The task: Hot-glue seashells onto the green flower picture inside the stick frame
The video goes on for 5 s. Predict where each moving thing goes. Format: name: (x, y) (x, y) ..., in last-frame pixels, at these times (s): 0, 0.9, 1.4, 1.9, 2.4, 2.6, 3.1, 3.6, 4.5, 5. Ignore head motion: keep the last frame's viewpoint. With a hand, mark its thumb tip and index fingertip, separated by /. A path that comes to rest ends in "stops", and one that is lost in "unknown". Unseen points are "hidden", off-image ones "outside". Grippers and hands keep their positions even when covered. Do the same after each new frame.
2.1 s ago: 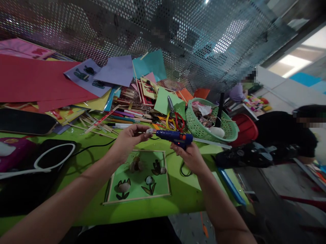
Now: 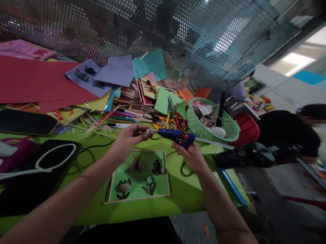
blue hot glue gun: (179, 136) (195, 133) (211, 143) (219, 146) (219, 146) (218, 146) (218, 146) (217, 145) (213, 144) (206, 142)
small white seashell: (149, 131) (152, 134) hidden hidden hidden hidden hidden hidden hidden (160, 169)
left hand: (154, 134)/(150, 129) (157, 138)/(153, 132) (159, 166)/(160, 163) (159, 174)/(159, 170) (161, 172)/(156, 170) (161, 173)/(157, 171) (161, 173)/(157, 171) (158, 185)/(164, 173) (158, 186)/(165, 173) (137, 165)/(139, 157)
right hand: (173, 144)/(170, 144) (188, 140)/(183, 146) (205, 150)/(196, 151) (210, 151)/(203, 155) (211, 152)/(203, 156) (211, 152)/(202, 155) (210, 151)/(202, 155) (208, 150)/(201, 155) (205, 148)/(197, 152) (199, 146)/(194, 149)

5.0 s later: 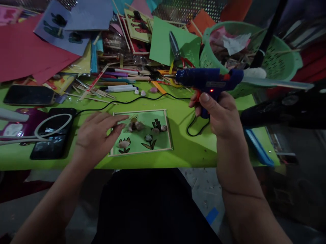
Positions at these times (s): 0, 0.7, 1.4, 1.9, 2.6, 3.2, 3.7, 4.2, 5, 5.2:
blue hot glue gun: (209, 81) (186, 99) (179, 102) (181, 101) stops
green flower picture in stick frame: (141, 132) (141, 132) (141, 132) (140, 125) (143, 126) (143, 127) (143, 128) (142, 127) (145, 120) (147, 120)
left hand: (122, 124)/(128, 117) (123, 112)/(123, 113) (125, 110)/(126, 105) (117, 100)/(115, 95) (118, 103)/(120, 101) (118, 103)/(121, 102) (117, 102)/(121, 101) (112, 96)/(119, 98) (104, 93)/(129, 98) (108, 96)/(129, 101)
right hand: (199, 91)/(194, 100) (183, 108)/(188, 108) (185, 107)/(186, 105) (162, 123)/(163, 122) (165, 122)/(165, 118) (161, 125)/(165, 119) (161, 125)/(167, 123) (162, 124)/(167, 122) (167, 119)/(172, 116) (169, 118)/(173, 115)

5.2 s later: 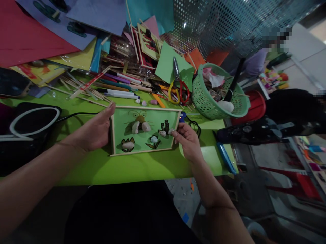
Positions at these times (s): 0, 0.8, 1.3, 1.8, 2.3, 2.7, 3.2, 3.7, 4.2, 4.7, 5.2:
green flower picture in stick frame: (145, 130) (143, 130) (142, 129) (138, 126) (144, 132) (144, 129) (142, 129) (143, 127) (137, 111) (160, 81) (142, 69)
left hand: (115, 102)/(132, 109) (117, 109)/(131, 112) (119, 109)/(135, 114) (113, 106)/(132, 108) (114, 107)/(136, 113) (114, 109)/(137, 117) (117, 113)/(136, 120) (108, 106)/(133, 114) (99, 95)/(126, 96) (123, 58)/(149, 64) (104, 42)/(130, 47)
right hand: (172, 132)/(174, 129) (172, 131)/(172, 127) (175, 128)/(170, 124) (175, 130)/(170, 122) (170, 135)/(165, 130) (171, 132)/(166, 129) (172, 133)/(166, 126) (176, 134)/(171, 128) (183, 130)/(171, 126) (184, 132)/(172, 127) (191, 127)/(183, 123)

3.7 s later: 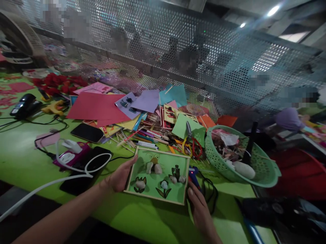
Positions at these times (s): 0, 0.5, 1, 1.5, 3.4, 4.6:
green flower picture in stick frame: (159, 176) (156, 162) (172, 144) (161, 135) (183, 115) (180, 117)
scissors with yellow and red handles: (191, 140) (191, 140) (191, 140) (191, 140) (198, 150) (200, 132)
light green paper sheet: (186, 129) (186, 129) (186, 129) (186, 129) (186, 129) (176, 145)
left hand: (139, 156)/(153, 163) (137, 149)/(151, 150) (154, 132)/(168, 134) (146, 125)/(159, 125) (180, 107)/(178, 98) (153, 157)/(164, 144)
right hand: (188, 190)/(185, 181) (193, 188)/(183, 180) (192, 191)/(183, 182) (198, 188)/(192, 181) (200, 157)/(201, 150) (198, 138)/(201, 134)

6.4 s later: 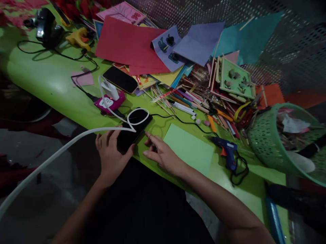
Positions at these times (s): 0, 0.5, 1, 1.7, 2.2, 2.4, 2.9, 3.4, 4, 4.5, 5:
black smartphone: (134, 131) (135, 130) (139, 132) (139, 132) (137, 132) (138, 133) (137, 132) (137, 132) (134, 129) (131, 122) (131, 117)
left hand: (132, 143)/(122, 128) (135, 142)/(123, 125) (137, 144)/(125, 128) (138, 144)/(125, 128) (139, 145)/(125, 129) (140, 146)/(125, 129) (138, 146)/(124, 130) (136, 145)/(125, 130) (135, 142)/(124, 129) (130, 133)/(117, 117) (139, 142)/(137, 135)
right hand: (141, 152)/(142, 132) (137, 153)/(140, 129) (144, 161)/(148, 133) (143, 160)/(144, 134) (144, 161)/(145, 135) (144, 159)/(143, 137) (140, 147)/(139, 143) (178, 148)/(175, 142) (183, 159)/(179, 151) (182, 163)/(179, 154) (184, 167)/(181, 155)

